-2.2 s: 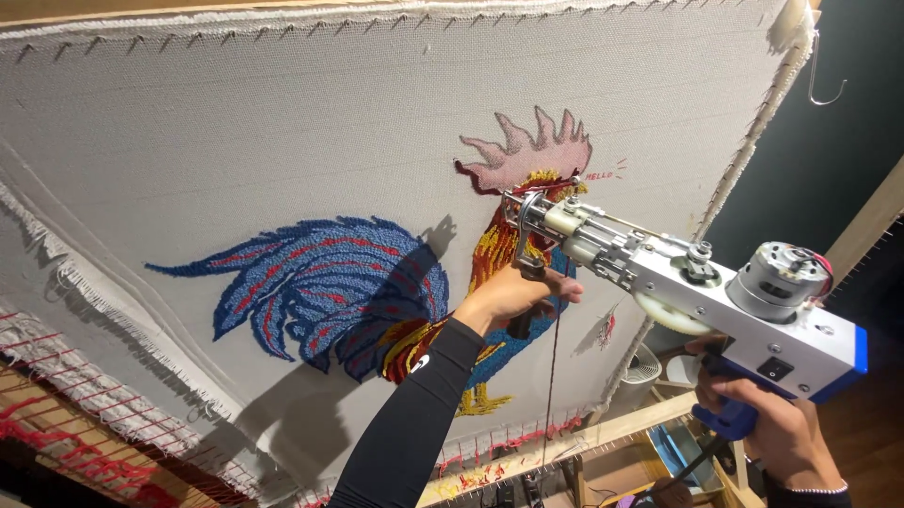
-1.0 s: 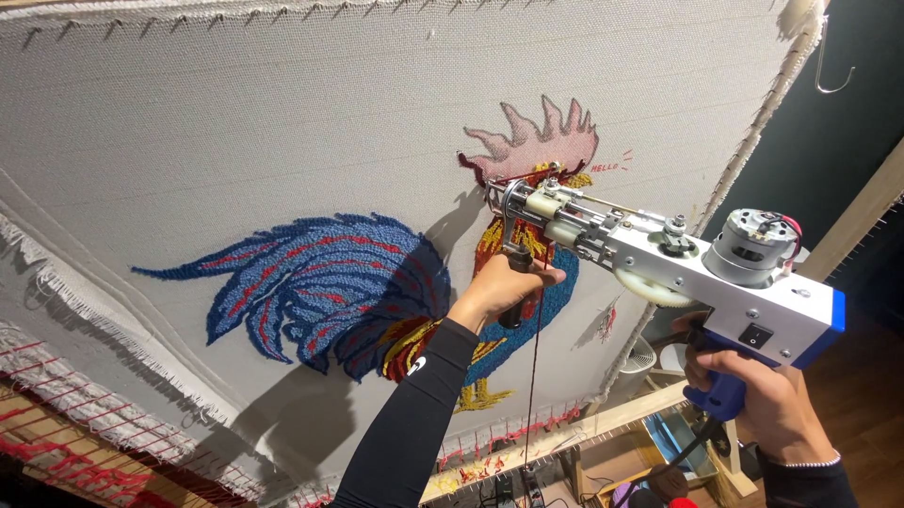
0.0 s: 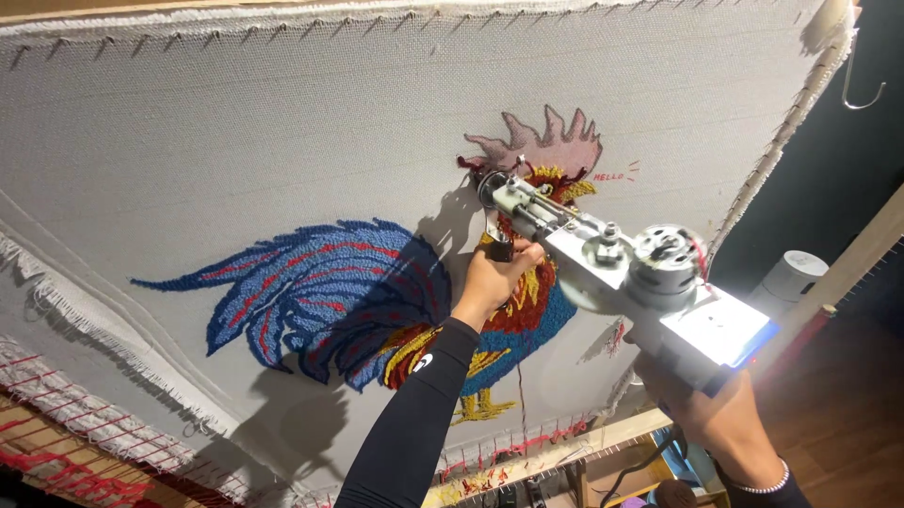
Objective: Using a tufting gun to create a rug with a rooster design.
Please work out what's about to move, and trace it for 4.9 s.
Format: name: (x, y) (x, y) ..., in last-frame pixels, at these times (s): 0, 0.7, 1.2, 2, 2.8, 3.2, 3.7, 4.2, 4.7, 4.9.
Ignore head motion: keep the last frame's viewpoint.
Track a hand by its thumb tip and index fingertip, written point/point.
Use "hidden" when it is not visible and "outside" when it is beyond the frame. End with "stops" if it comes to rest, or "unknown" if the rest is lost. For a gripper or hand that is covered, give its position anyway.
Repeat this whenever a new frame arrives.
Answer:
white and blue tufting gun: (621, 275) (626, 282) (611, 274) (604, 278) (731, 304) (729, 323) (717, 332) (713, 320) (707, 312) (705, 311)
dark red yarn strand: (521, 388) (524, 383) (506, 419) (529, 389) (559, 381) (587, 363) (587, 363) (573, 384) (564, 379) (562, 379)
left hand: (536, 251)/(535, 248) (537, 248)/(532, 245) (535, 243)/(535, 239) (529, 243)/(527, 243) (598, 289)/(600, 276) (500, 192)/(479, 190) (512, 223)/(506, 229) (584, 289)/(588, 281) (592, 285)/(592, 287) (589, 289)/(590, 293)
right hand: (647, 367)/(654, 364) (641, 368)/(635, 364) (643, 362)/(643, 354) (657, 366)/(654, 315) (774, 401)/(773, 377) (755, 427)/(727, 383) (741, 435)/(722, 394) (744, 426)/(713, 380) (743, 419)/(709, 377) (742, 416)/(708, 375)

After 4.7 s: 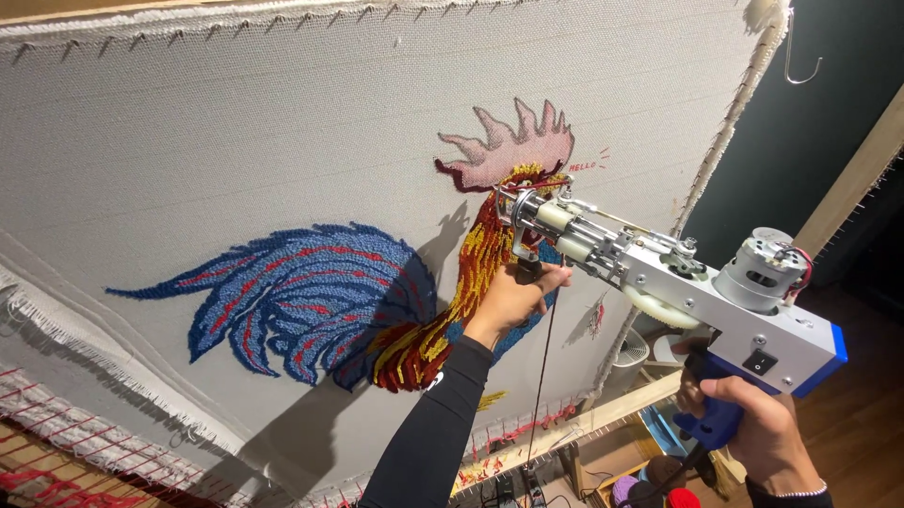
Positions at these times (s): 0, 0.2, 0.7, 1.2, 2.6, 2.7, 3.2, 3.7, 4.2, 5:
white and blue tufting gun: (672, 288) (671, 287) (668, 284) (667, 279) (674, 274) (677, 274) (680, 272) (667, 254) (631, 245) (615, 253)
dark red yarn strand: (544, 364) (542, 365) (540, 362) (537, 357) (539, 357) (539, 357) (542, 356) (541, 351) (525, 344) (525, 349)
left hand: (564, 272)/(565, 274) (563, 276)/(564, 280) (562, 276)/(561, 279) (563, 270)/(561, 263) (573, 265)/(569, 265) (574, 265)/(570, 265) (577, 266)/(575, 266) (571, 252)/(568, 256) (539, 235)/(539, 238) (536, 229)/(535, 259)
right hand: (711, 385)/(679, 349) (711, 383)/(678, 347) (707, 377)/(675, 348) (711, 370)/(687, 338) (719, 364)/(691, 335) (720, 363)/(694, 334) (726, 363)/(711, 345) (712, 347)/(684, 323) (658, 328)/(641, 310) (644, 337)/(645, 313)

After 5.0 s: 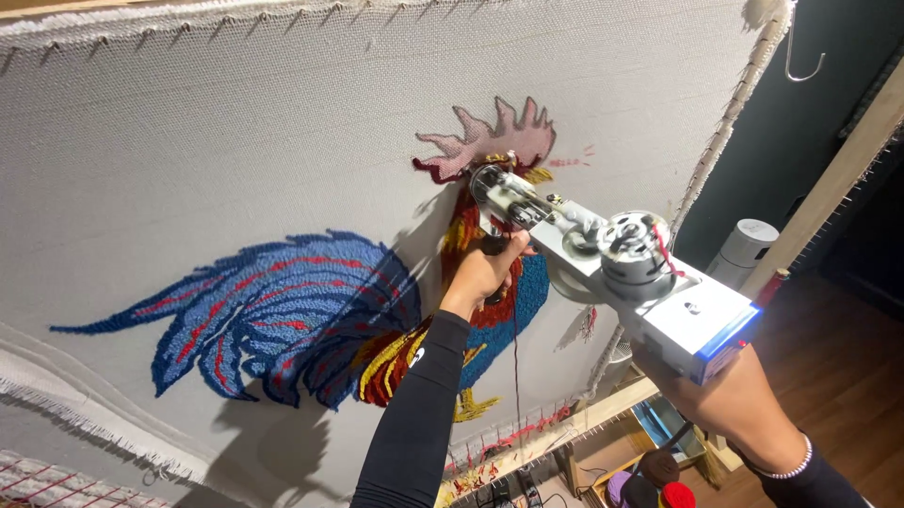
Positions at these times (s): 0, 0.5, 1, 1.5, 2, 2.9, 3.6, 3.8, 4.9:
white and blue tufting gun: (607, 261) (598, 267) (588, 268) (595, 264) (605, 264) (584, 269) (599, 253) (601, 252) (703, 320)
dark red yarn strand: (516, 364) (528, 359) (527, 353) (523, 357) (520, 373) (517, 371) (528, 364) (521, 365) (572, 387)
left hand: (523, 236)/(523, 266) (526, 238)/(526, 252) (512, 237)/(513, 263) (510, 233)/(515, 256) (515, 238)/(521, 243) (500, 237)/(501, 260) (503, 238)/(508, 246) (504, 239)/(507, 248) (579, 301)/(584, 298)
right hand: (640, 353)/(641, 327) (666, 335)/(656, 277) (696, 292)/(664, 256) (665, 340)/(648, 268) (673, 342)/(673, 319) (662, 317)/(645, 266) (647, 337)/(638, 310) (639, 344)/(630, 316) (745, 423)/(717, 390)

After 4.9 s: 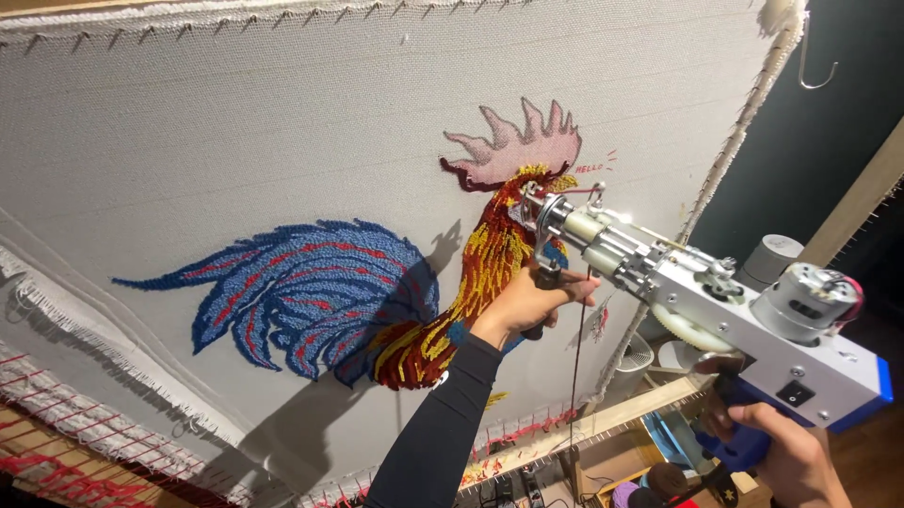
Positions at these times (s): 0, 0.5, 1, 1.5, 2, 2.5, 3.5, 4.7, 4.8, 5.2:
white and blue tufting gun: (706, 310) (607, 297) (463, 321) (477, 326) (474, 331) (511, 311) (336, 357) (591, 294) (620, 297) (691, 280)
dark red yarn strand: (576, 367) (513, 392) (436, 436) (449, 427) (454, 436) (473, 433) (744, 184) (513, 415) (520, 413) (530, 378)
left hand: (587, 286)/(593, 285) (499, 307)/(509, 308) (394, 358)/(394, 359) (407, 358)/(405, 363) (412, 362)/(409, 373) (432, 342)/(439, 346) (272, 411)/(277, 415) (477, 303)/(484, 294) (495, 297)/(506, 289) (560, 268)/(566, 265)
right hand: (742, 410)/(718, 380) (766, 334)/(663, 309) (503, 188)/(513, 187) (511, 208)/(518, 207) (490, 239)/(484, 193) (509, 479)/(496, 460) outside (658, 361)/(630, 358) (674, 365)/(647, 363) (739, 358)/(686, 352)

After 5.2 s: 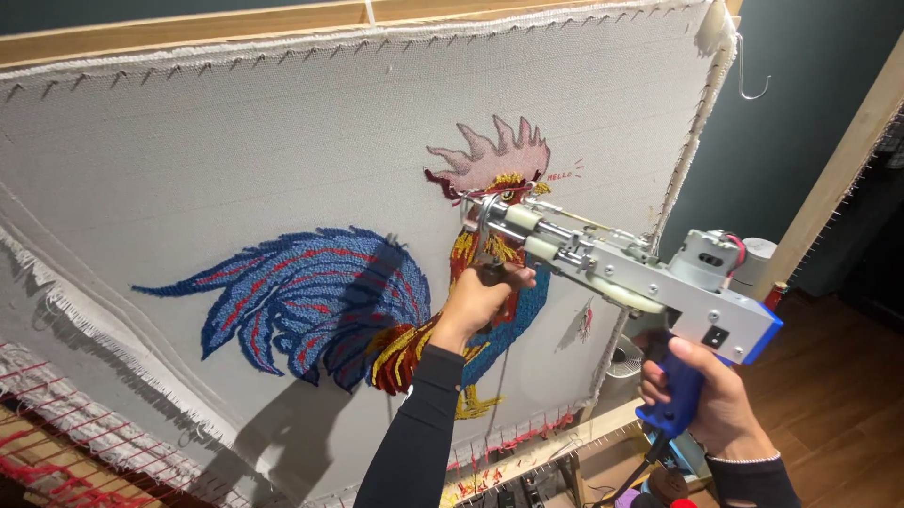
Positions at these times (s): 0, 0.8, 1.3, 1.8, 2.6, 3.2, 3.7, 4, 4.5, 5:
white and blue tufting gun: (636, 279) (626, 260) (633, 254) (628, 256) (622, 253) (619, 250) (577, 239) (564, 241) (572, 250) (570, 237)
dark red yarn strand: (501, 378) (518, 354) (511, 355) (512, 352) (504, 354) (506, 352) (488, 351) (488, 354) (490, 362) (491, 377)
left hand: (523, 276)/(530, 274) (528, 253)/(530, 253) (533, 248)/(536, 248) (528, 250)/(531, 252) (516, 254)/(526, 249) (517, 249)/(525, 248) (506, 227)/(510, 230) stops
right hand: (679, 344)/(638, 345) (661, 322)/(641, 323) (664, 318)/(646, 319) (658, 318)/(633, 315) (652, 316)/(629, 314) (649, 310)/(631, 311) (589, 303)/(591, 292) (604, 314)/(602, 277) (613, 313)/(608, 258) (586, 301)/(589, 274)

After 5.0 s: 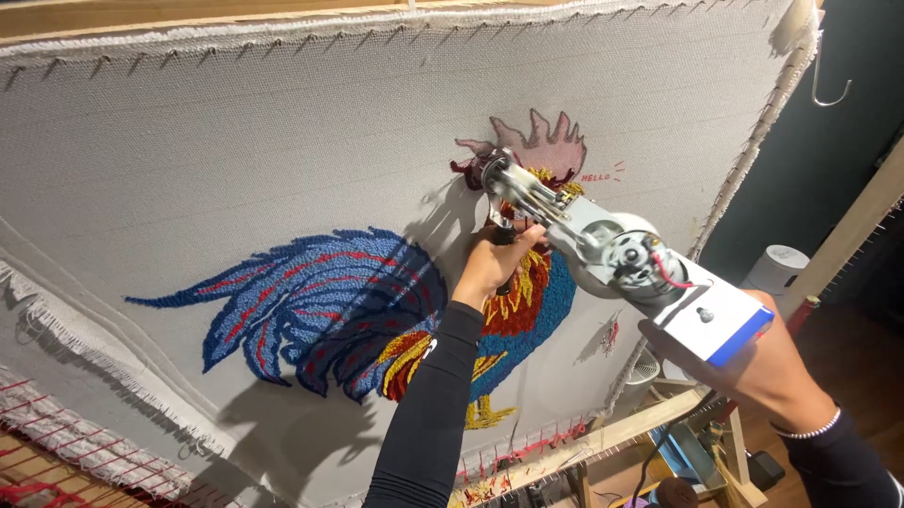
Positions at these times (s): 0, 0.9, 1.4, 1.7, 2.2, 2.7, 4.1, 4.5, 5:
white and blue tufting gun: (621, 257) (609, 265) (607, 264) (608, 271) (605, 270) (617, 250) (661, 248) (745, 286) (774, 304)
dark red yarn strand: (516, 402) (509, 394) (508, 390) (512, 380) (509, 393) (515, 330) (520, 331) (530, 384) (614, 370)
left hand: (540, 229)/(541, 239) (533, 231)/(539, 233) (532, 231)/(531, 236) (531, 231)/(532, 237) (526, 233)/(529, 238) (530, 229)/(532, 234) (551, 243)/(548, 253) (609, 268)/(593, 277) (464, 181)/(450, 173)
right hand: (648, 343)/(650, 309) (664, 347)/(661, 298) (664, 345)/(659, 291) (672, 342)/(663, 282) (673, 339)/(669, 276) (686, 319)/(673, 262) (706, 332)/(685, 311) (791, 382)/(731, 347) (815, 417)/(749, 379)

